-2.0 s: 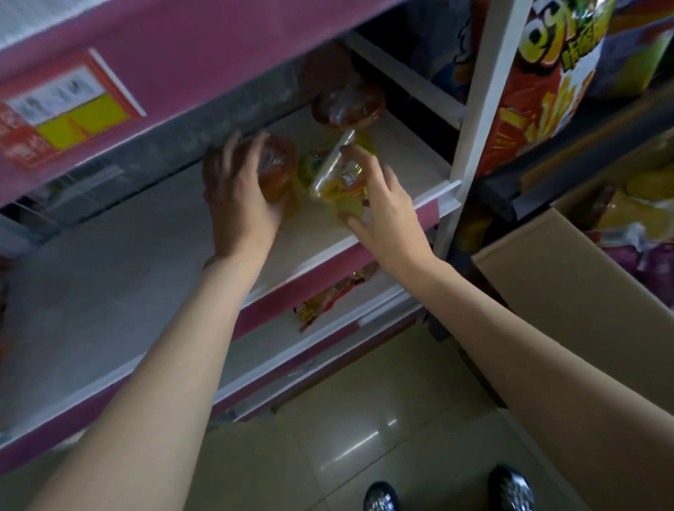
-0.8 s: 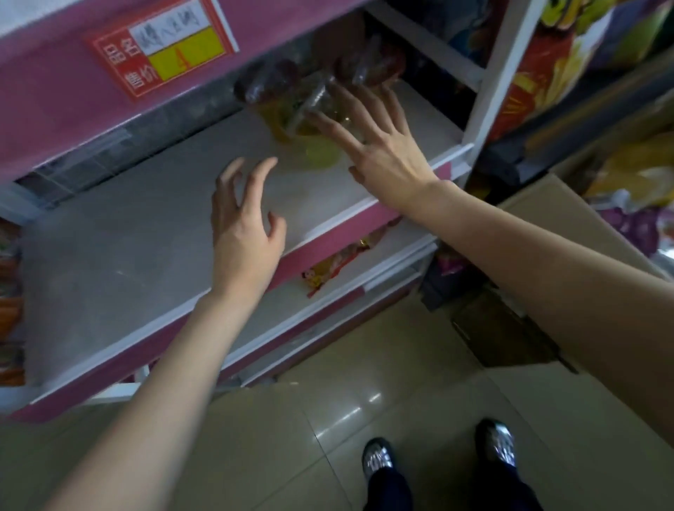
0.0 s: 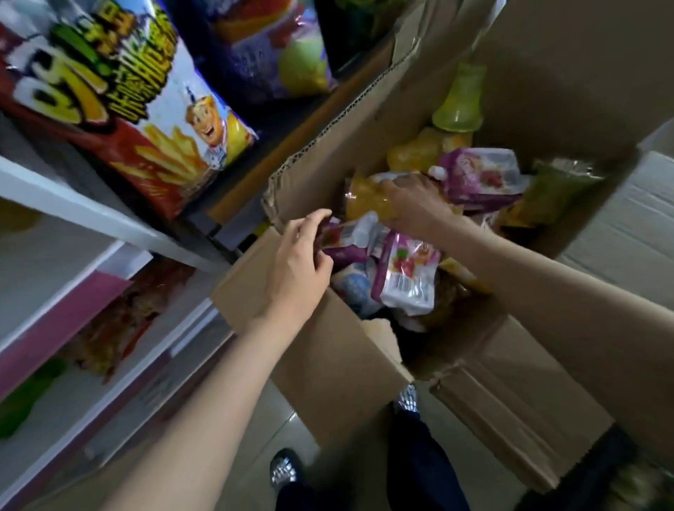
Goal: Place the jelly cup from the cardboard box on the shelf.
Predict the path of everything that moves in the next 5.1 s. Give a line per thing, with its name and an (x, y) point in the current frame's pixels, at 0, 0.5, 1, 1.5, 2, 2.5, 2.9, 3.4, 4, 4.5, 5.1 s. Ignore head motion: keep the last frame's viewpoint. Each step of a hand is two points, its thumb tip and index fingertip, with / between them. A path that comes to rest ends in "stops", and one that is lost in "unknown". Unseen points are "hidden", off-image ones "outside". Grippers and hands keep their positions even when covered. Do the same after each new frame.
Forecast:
orange jelly cup with red lid: (371, 197) (415, 184) (413, 188) (406, 195) (53, 418) outside outside outside outside stops
green jelly cup: (461, 100) (461, 100) (456, 109) (479, 119) (209, 328) outside outside outside outside stops
green jelly cup: (555, 190) (555, 190) (555, 190) (555, 190) (555, 190) (555, 190) (555, 190) (555, 190) (555, 190) (555, 190) (541, 173)
left hand: (320, 249)/(328, 208) (423, 196)/(400, 146) (433, 211)/(415, 160) (431, 215)/(408, 160) (94, 454)/(58, 348) outside outside outside outside (359, 278)/(369, 230) (422, 235)/(419, 191)
right hand: (385, 215)/(380, 177) (425, 214)/(410, 170) (477, 105)/(464, 95) (482, 140)/(497, 112) (168, 440)/(232, 266) outside outside outside (73, 383)/(13, 329) (467, 254)/(484, 205) (532, 182)/(531, 159)

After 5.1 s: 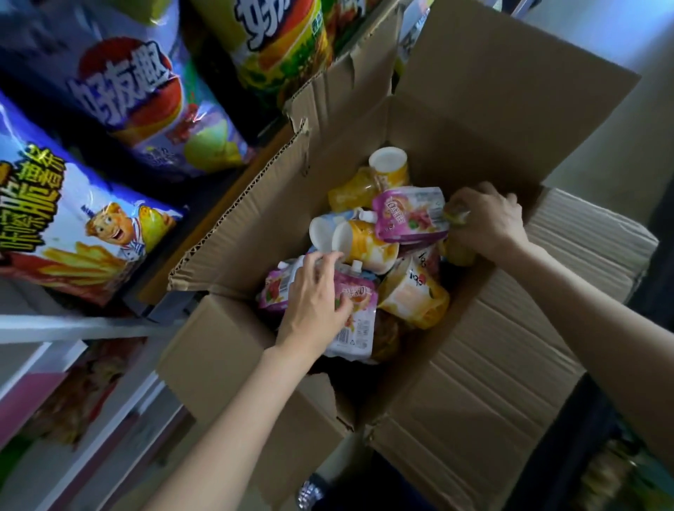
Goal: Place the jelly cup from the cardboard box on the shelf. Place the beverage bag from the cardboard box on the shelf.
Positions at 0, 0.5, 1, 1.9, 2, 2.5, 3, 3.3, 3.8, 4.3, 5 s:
green jelly cup: (461, 214) (324, 301) (39, 448) outside stops
purple spouted drink pouch: (355, 318) (355, 318) (355, 318) (355, 318) (355, 318) (338, 315) (339, 291) (326, 299) (273, 309) outside outside
purple spouted drink pouch: (410, 214) (410, 214) (410, 214) (410, 214) (410, 214) (410, 214) (410, 214) (399, 211) (380, 208) (101, 477) outside
left hand: (348, 292)/(341, 249) (355, 316)/(322, 261) (77, 438)/outside outside (16, 486)/(3, 451) (234, 364)/(232, 332) (352, 334)/(306, 284) (343, 315)/(305, 286) (288, 338)/(252, 294) outside outside
right hand: (453, 223)/(452, 200) (347, 276)/(339, 224) (96, 478)/(34, 368) (52, 434)/outside (180, 404)/(149, 354) (308, 309)/(346, 267) (327, 286)/(345, 251) (370, 228)/(372, 180) (377, 247)/(380, 175) outside/(5, 438) outside

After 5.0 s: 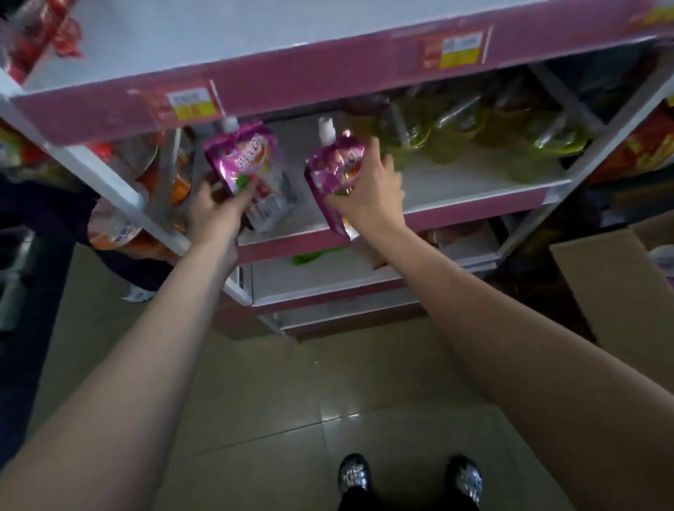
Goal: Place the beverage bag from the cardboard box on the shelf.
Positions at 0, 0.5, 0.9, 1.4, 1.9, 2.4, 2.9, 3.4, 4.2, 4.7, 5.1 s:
purple spouted drink pouch: (251, 172) (225, 146) (226, 115) (241, 137) stops
purple spouted drink pouch: (337, 181) (272, 147) (247, 156) (245, 173) stops
purple spouted drink pouch: (649, 272) (649, 272) (649, 272) (649, 272) (649, 272) (655, 268) outside outside (640, 267) (288, 230) (216, 224)
purple spouted drink pouch: hidden hidden hidden hidden hidden hidden hidden outside outside (366, 187) (268, 178)
left hand: (253, 175)/(234, 172) (220, 143)/(214, 138) (227, 164)/(202, 143) (310, 194)/(308, 163) outside (672, 261)/outside outside outside (614, 294)/(616, 227) (268, 273)/(264, 217) (206, 260)/(194, 211)
right hand: (327, 193)/(367, 138) (245, 137)/(289, 113) (238, 171)/(273, 146) (417, 223)/(417, 192) outside outside outside outside outside (368, 211)/(379, 185) (288, 216)/(278, 190)

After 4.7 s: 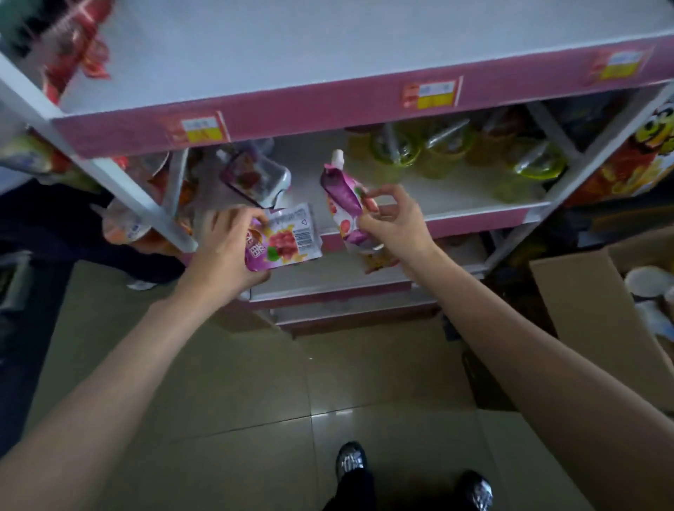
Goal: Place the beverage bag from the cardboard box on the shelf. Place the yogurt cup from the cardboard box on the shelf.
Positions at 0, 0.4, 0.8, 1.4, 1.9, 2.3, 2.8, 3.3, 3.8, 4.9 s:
purple spouted drink pouch: (282, 237) (218, 228) (215, 224) (222, 207) (217, 206) hidden hidden hidden hidden hidden
purple spouted drink pouch: (350, 205) (268, 188) (242, 164) (246, 166) (247, 168) hidden hidden hidden hidden hidden
left hand: (262, 275)/(261, 224) (208, 260)/(199, 215) (212, 251)/(203, 208) (213, 230)/(224, 180) (298, 269)/(304, 243) (545, 273)/(557, 255) outside outside outside/(672, 239) unknown
right hand: (355, 224)/(366, 201) (286, 221)/(277, 196) (267, 187)/(246, 164) (244, 226)/(251, 192) (401, 258)/(409, 229) outside outside outside outside unknown

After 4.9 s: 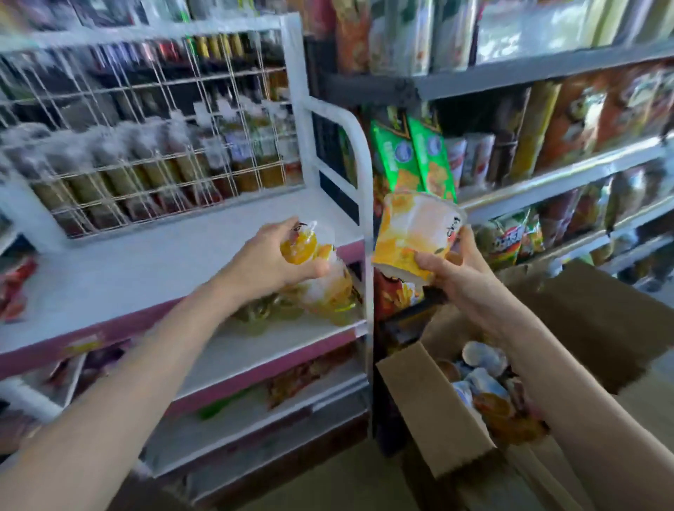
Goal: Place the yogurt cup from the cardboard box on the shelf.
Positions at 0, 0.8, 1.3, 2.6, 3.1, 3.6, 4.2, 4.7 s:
yellow yogurt cup: (316, 266) (235, 193) (244, 183) hidden hidden hidden hidden hidden
yellow yogurt cup: (417, 236) (291, 192) (293, 178) stops
pink yogurt cup: hidden hidden hidden (532, 354) (524, 355) (536, 356) (503, 357) (446, 315)
yellow yogurt cup: (578, 379) (578, 379) (578, 379) (578, 379) (578, 379) (578, 379) (563, 379) (491, 287)
left hand: (337, 271)/(304, 215) (263, 200)/(228, 177) (271, 181)/(243, 166) (476, 346)/(472, 332) (477, 357)/(468, 338) (543, 373)/(540, 323) (518, 365)/(478, 328) (468, 331)/(422, 285)
right hand: (412, 261)/(431, 222) (274, 194)/(299, 168) (301, 196)/(309, 161) (538, 359)/(540, 332) (525, 366)/(536, 337) (545, 338)/(531, 334) (563, 391)/(554, 357) (499, 316)/(481, 265)

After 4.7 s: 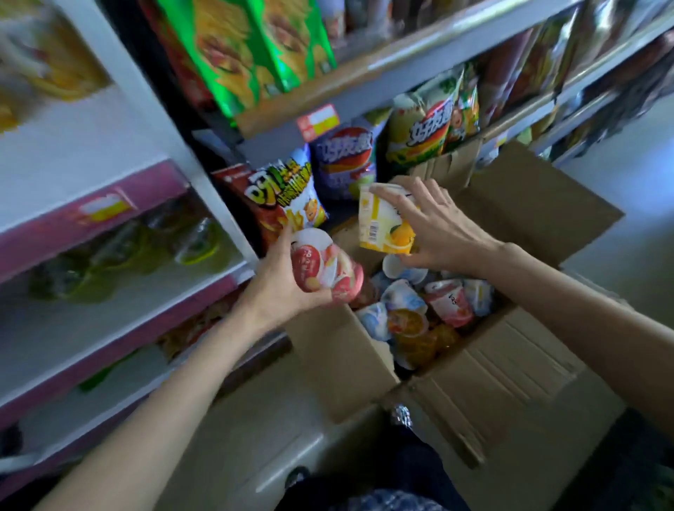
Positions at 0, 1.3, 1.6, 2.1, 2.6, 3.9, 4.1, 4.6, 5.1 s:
pink yogurt cup: (325, 266) outside outside stops
yellow yogurt cup: (386, 219) outside outside stops
pink yogurt cup: (450, 302) (450, 302) (450, 302) (446, 303) (434, 290) (362, 283) (357, 252) outside outside
blue yogurt cup: (403, 298) (403, 298) (403, 298) (403, 298) (403, 298) (432, 244) (420, 216) outside outside
left hand: (347, 295)/(294, 221) outside (164, 249)/(159, 204) (369, 280)/(368, 255) (397, 288)/(379, 265) (394, 274)/(355, 243) (390, 253)/(348, 208) outside outside
right hand: (400, 255)/(374, 184) (102, 129)/(18, 79) (267, 181)/(250, 150) (442, 290)/(446, 264) (437, 290)/(435, 249) (441, 265)/(424, 213) (427, 246)/(416, 171) outside outside

